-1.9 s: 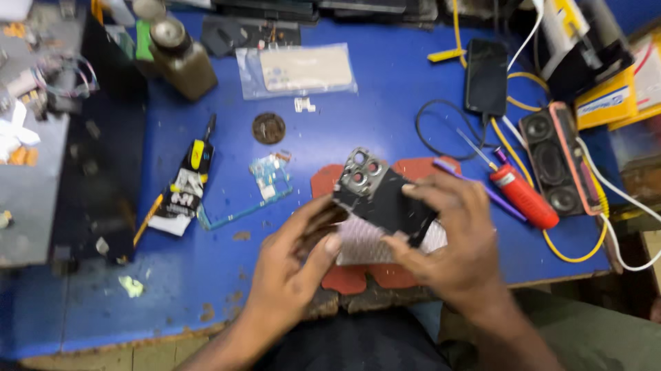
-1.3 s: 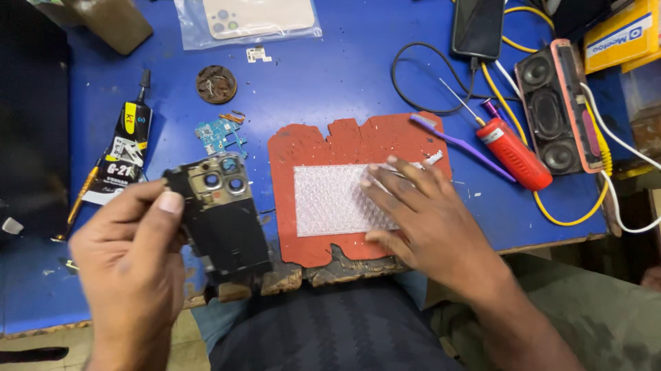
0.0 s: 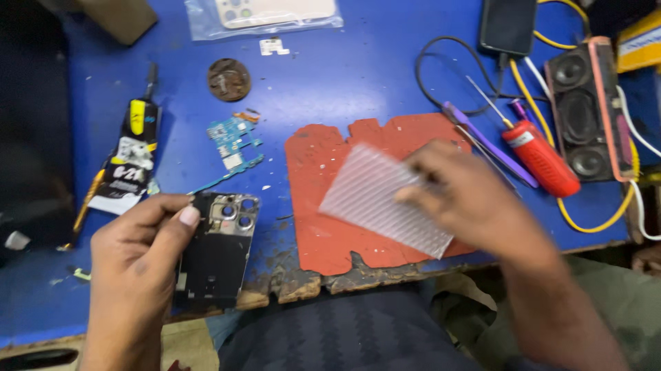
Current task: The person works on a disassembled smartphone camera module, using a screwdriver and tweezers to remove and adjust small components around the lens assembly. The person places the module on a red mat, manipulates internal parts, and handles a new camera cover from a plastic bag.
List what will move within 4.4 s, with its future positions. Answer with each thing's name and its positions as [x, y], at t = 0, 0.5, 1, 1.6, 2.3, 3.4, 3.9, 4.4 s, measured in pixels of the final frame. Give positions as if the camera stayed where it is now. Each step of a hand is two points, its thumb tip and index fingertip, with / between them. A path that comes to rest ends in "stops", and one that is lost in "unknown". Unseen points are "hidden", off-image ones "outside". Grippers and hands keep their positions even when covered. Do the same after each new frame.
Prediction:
black phone back panel with camera lens frame: [217, 250] [196, 239] [205, 212] [175, 227] stops
bubble wrap sheet: [387, 200] [496, 101] stops
smooth metal blade: hidden [451, 189] [444, 189] hidden hidden [364, 71] stops
worn whitish metal blade: [447, 162] [447, 162] [447, 162] [445, 171] [442, 183] [371, 80] stops
left hand: [193, 214]/[203, 207] [193, 196]/[191, 189] [236, 199]/[226, 182] [272, 208]/[265, 193] [277, 217]/[272, 200] [309, 222]/[291, 175] [316, 197]/[287, 138] [328, 209]/[319, 147]
right hand: [403, 202]/[411, 176] [520, 115]/[538, 90] [455, 198]/[462, 189] [452, 181]/[446, 167] [453, 186]/[458, 170] [461, 188]/[474, 162] [474, 199]/[474, 169] [462, 185]/[462, 142]

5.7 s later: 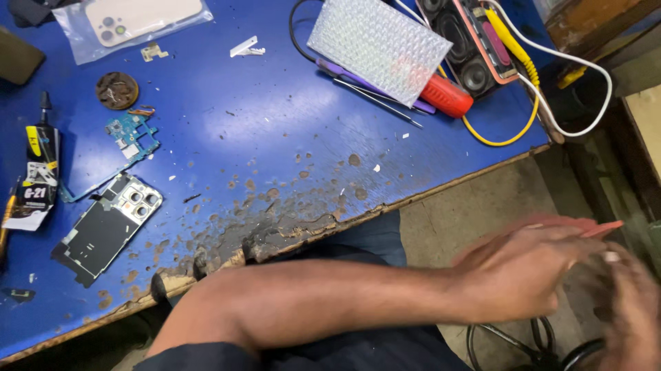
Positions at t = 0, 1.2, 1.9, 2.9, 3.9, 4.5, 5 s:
black phone back panel with camera lens frame: [105, 228] [105, 228] [105, 228] [85, 235] [247, 184] [249, 176] [241, 170]
red rubber mat: [553, 229] [595, 228] [549, 209] [323, 139] [245, 160] stops
metal tweezers: [378, 102] [378, 102] [378, 102] [378, 102] [378, 102] [358, 95] [364, 119]
left hand: [552, 273]/[596, 251] [379, 268]/[399, 226] [245, 233]/[242, 201] [91, 253]/outside [248, 214]/[220, 146] [250, 212]/[229, 143] [243, 213]/[220, 154]
right hand: [604, 263]/[598, 256] [571, 189]/[587, 156] [562, 195]/[570, 178] [406, 128]/[398, 103] [338, 142]/[341, 117] [373, 118]/[376, 101] [394, 84]/[402, 63]

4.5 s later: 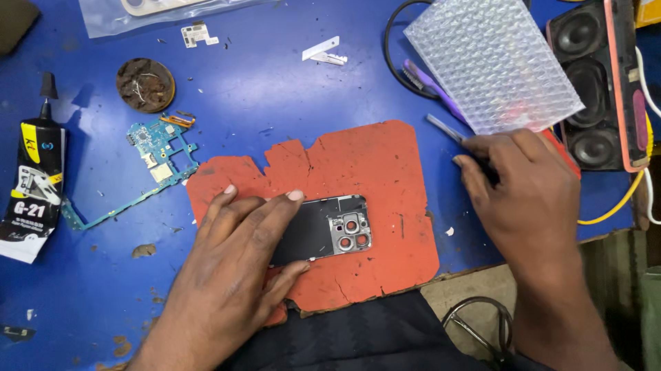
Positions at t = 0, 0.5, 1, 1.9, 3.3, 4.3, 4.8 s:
black phone back panel with camera lens frame: [307, 231] [302, 228] [295, 234] [295, 234] [295, 240] stops
bubble wrap sheet: [494, 64] [484, 63] [495, 50] [516, 24] [509, 91] stops
metal tweezers: [454, 136] [462, 179] stops
purple precision screwdriver: hidden hidden hidden hidden [551, 179] [414, 253] [380, 256]
left hand: [301, 269]/[289, 193] [293, 269]/[277, 207] [96, 270]/[98, 249] [208, 264]/[204, 255] [303, 286]/[285, 216] [304, 283]/[290, 206] [303, 283]/[292, 208]
right hand: [458, 158]/[471, 143] [504, 130]/[527, 107] [454, 68]/[469, 28] [511, 100]/[510, 87] [539, 176]/[580, 146] [404, 251]/[428, 228] [368, 290]/[382, 267]

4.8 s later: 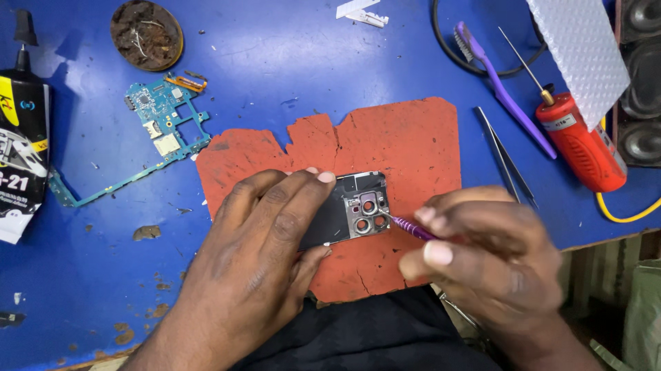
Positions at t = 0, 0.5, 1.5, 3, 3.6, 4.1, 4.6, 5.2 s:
black phone back panel with camera lens frame: [328, 211] [329, 211] [329, 212] [356, 198] [345, 203] [337, 203] [335, 207] [332, 206]
metal tweezers: [504, 157] [504, 157] [504, 157] [504, 157] [504, 157] [508, 159] [495, 260] [482, 250]
purple precision screwdriver: [421, 233] [422, 226] [423, 228] [439, 226] [500, 190] [498, 148] stops
left hand: [322, 256]/[324, 173] [324, 255]/[325, 171] [324, 251]/[319, 171] [351, 236]/[364, 200] [347, 241]/[346, 224] [340, 251]/[334, 230] [334, 248]/[327, 236] [333, 250]/[330, 234]
right hand: [400, 268]/[429, 247] [425, 232]/[429, 243] [426, 241]/[428, 243] [449, 226]/[476, 210] [510, 195]/[546, 198] [520, 180]/[536, 172] [426, 235]/[441, 231] [410, 227]/[426, 229]

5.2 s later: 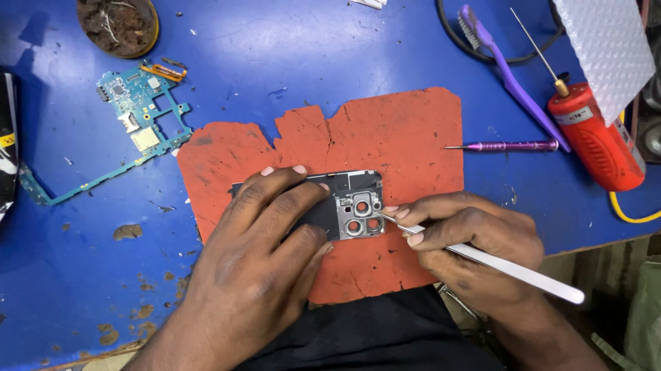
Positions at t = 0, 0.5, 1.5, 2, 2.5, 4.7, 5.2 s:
black phone back panel with camera lens frame: [322, 208] [322, 208] [321, 211] [320, 212] [315, 213] [325, 249] [322, 236]
metal tweezers: [481, 258] [480, 260] [465, 288] [461, 300] [505, 283] outside [490, 204]
tiny metal camera bracket: [377, 207] [377, 207] [377, 207] [377, 210] [398, 199] hidden hidden
left hand: [324, 254]/[320, 237] [324, 253]/[319, 237] [325, 253]/[318, 240] [326, 254]/[318, 241] [325, 254]/[317, 238] outside [322, 265]/[310, 193]
right hand: [406, 229]/[423, 233] [406, 235]/[422, 235] [393, 248]/[400, 244] [391, 260]/[396, 250] [423, 232]/[439, 235] [658, 148]/outside [510, 230]/[517, 206]

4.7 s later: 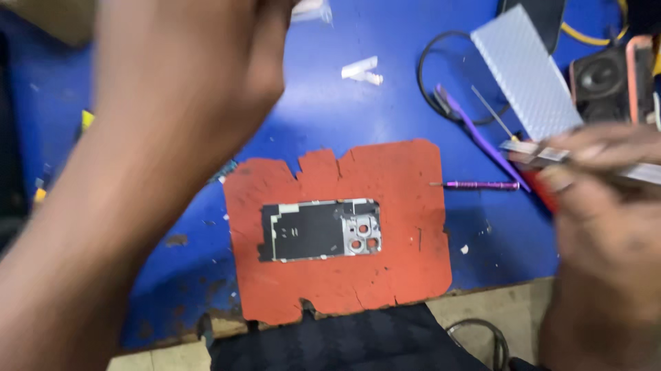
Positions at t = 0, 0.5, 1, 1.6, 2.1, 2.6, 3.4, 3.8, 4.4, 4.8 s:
black phone back panel with camera lens frame: [320, 230] [319, 233] [321, 238] [321, 242] [318, 241] stops
metal tweezers: [589, 163] [457, 222] [444, 224] [444, 224] [444, 224] hidden hidden hidden hidden hidden
purple precision screwdriver: [477, 185] [477, 185] [475, 187] [458, 258] [421, 262] [385, 257] [369, 246] [372, 247] [376, 244] [368, 243]
left hand: [277, 50]/[273, 43] [319, 263]/[311, 200] [319, 275]/[319, 208] [320, 281]/[315, 213] [319, 279]/[312, 213] [315, 283]/[311, 211] [317, 282]/[310, 212] [316, 281]/[309, 210] [316, 280]/[304, 208] [315, 280]/[304, 209]
right hand: [554, 168]/[578, 155] [478, 246]/[480, 224] [491, 203]/[500, 190] [414, 249]/[446, 230] [387, 257]/[395, 236] [349, 279]/[338, 276] [337, 259]/[316, 254] [341, 270]/[326, 263] [337, 262]/[329, 254] [340, 255]/[326, 260]

